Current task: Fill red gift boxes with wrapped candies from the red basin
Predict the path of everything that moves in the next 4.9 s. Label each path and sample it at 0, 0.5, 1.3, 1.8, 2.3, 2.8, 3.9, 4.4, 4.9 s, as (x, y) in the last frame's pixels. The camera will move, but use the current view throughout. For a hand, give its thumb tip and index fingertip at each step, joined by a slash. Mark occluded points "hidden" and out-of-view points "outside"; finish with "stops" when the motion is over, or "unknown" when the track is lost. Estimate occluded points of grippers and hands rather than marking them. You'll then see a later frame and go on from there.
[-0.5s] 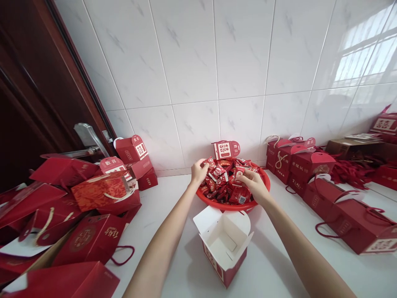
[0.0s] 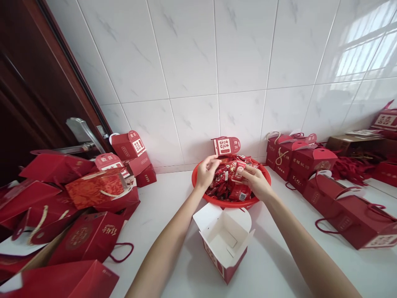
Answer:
left hand: (217, 161)/(218, 157) (207, 172)/(209, 169) (205, 170)/(209, 167) (208, 176)/(214, 166) (217, 171)/(215, 164) (219, 180)/(220, 172) (214, 170)/(217, 168) (217, 165)/(218, 168) (219, 164)/(216, 158)

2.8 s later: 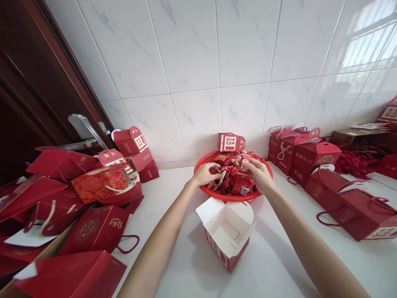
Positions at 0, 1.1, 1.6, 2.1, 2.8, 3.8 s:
handful of red wrapped candies: (244, 163) (244, 162) (242, 164) (236, 164) (227, 203) (227, 234)
left hand: (220, 175)/(222, 167) (215, 164)/(219, 163) (219, 160)/(220, 162) (221, 158)/(218, 152) (207, 159)/(209, 157) (215, 176)/(216, 172)
right hand: (242, 159)/(239, 160) (243, 159)/(239, 158) (241, 163)/(235, 160) (239, 163)/(234, 158) (226, 211)/(233, 216) (232, 202)/(238, 206)

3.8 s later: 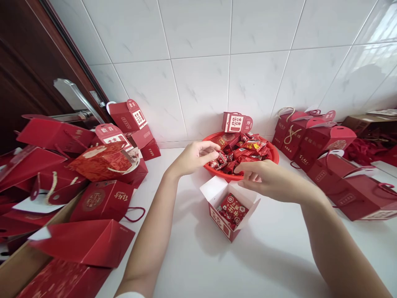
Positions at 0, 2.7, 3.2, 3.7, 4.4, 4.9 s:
small red gift box with white lining and label: (230, 211) (228, 214) (229, 214) (232, 213) (252, 212) (327, 200)
left hand: (221, 156)/(221, 152) (230, 219)/(222, 201) (230, 219)/(221, 200) (235, 214)/(222, 199) (257, 206)/(242, 206) (255, 215)/(242, 220)

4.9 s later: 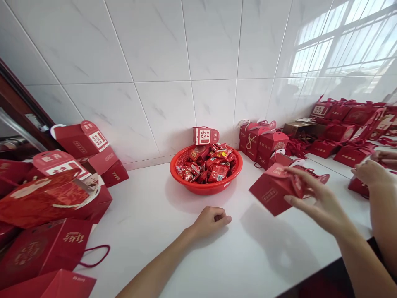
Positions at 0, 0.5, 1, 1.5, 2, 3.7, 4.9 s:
small red gift box with white lining and label: (276, 190) (293, 149) (292, 145) (290, 149) hidden (292, 152) (292, 152)
red gift box with oval window: (53, 286) (53, 286) (53, 286) (53, 286) (53, 286) (91, 287) (193, 227)
red box with gold characters and pattern: outside outside outside outside outside outside (75, 294)
left hand: (231, 218)/(221, 226) (229, 222)/(221, 226) (229, 222)/(221, 226) (228, 223)/(221, 227) (227, 222)/(220, 227) (126, 236)/(111, 230) (88, 282)/(117, 240)
right hand: (285, 190)/(284, 168) (293, 143)/(295, 131) (292, 140)/(297, 131) (288, 144)/(292, 136) unknown

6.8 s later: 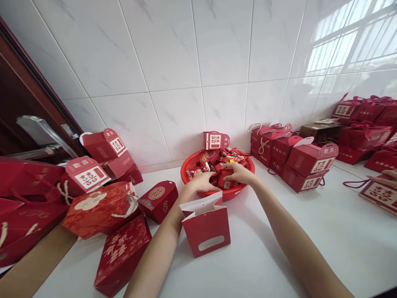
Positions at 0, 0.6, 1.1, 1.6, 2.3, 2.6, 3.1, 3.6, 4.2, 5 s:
bunch of red candy packets: (226, 177) (228, 166) (231, 162) (223, 169) (224, 173) (222, 170) (243, 164) (236, 170) (235, 170) (227, 180)
small bunch of red wrapped candies: hidden (206, 168) (204, 166) (200, 164) (197, 170) (195, 166) (174, 192) (182, 200) hidden hidden
left hand: (220, 192)/(218, 177) (216, 172)/(212, 172) (213, 166)/(213, 167) (210, 164)/(211, 160) (208, 170)/(206, 160) (209, 167)/(206, 158) (195, 192)/(192, 185) (193, 193)/(184, 207) (208, 199)/(207, 207) (200, 206)/(208, 203)
right hand: (224, 181)/(221, 172) (226, 163)/(227, 157) (229, 159)/(230, 156) (222, 161)/(223, 161) (224, 165)/(222, 163) (220, 160)/(221, 161) (242, 156)/(242, 153) (234, 163)/(233, 158) (232, 164)/(232, 160) (224, 179)/(220, 174)

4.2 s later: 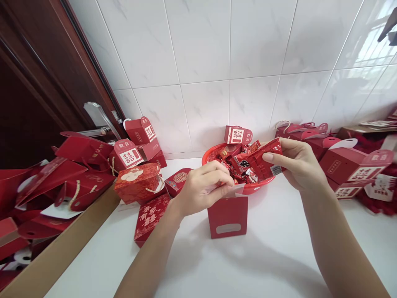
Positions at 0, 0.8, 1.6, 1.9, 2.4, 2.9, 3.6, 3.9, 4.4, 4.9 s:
red gift box with oval window: (228, 214) (226, 212) (227, 213) (229, 214) (227, 213) (226, 212) (224, 202) (221, 197) (223, 195) (232, 203)
bunch of red candy packets: (264, 161) (254, 169) (228, 184) (232, 189) (225, 192) hidden hidden hidden hidden hidden
left hand: (234, 184)/(231, 192) (222, 191)/(229, 190) (220, 201)/(228, 192) (221, 200)/(231, 188) (220, 199)/(230, 186) (220, 199)/(231, 186) (214, 192)/(227, 181) (214, 188)/(224, 178) (219, 178)/(222, 172) (229, 183)/(233, 176)
right hand: (263, 154)/(262, 152) (251, 168)/(247, 163) (225, 184)/(221, 182) (227, 194)/(227, 194) (230, 189)/(223, 192) (228, 193)/(232, 204) (236, 181)/(231, 183) (236, 181)/(230, 184) (237, 171)/(233, 161) (241, 166)/(236, 159)

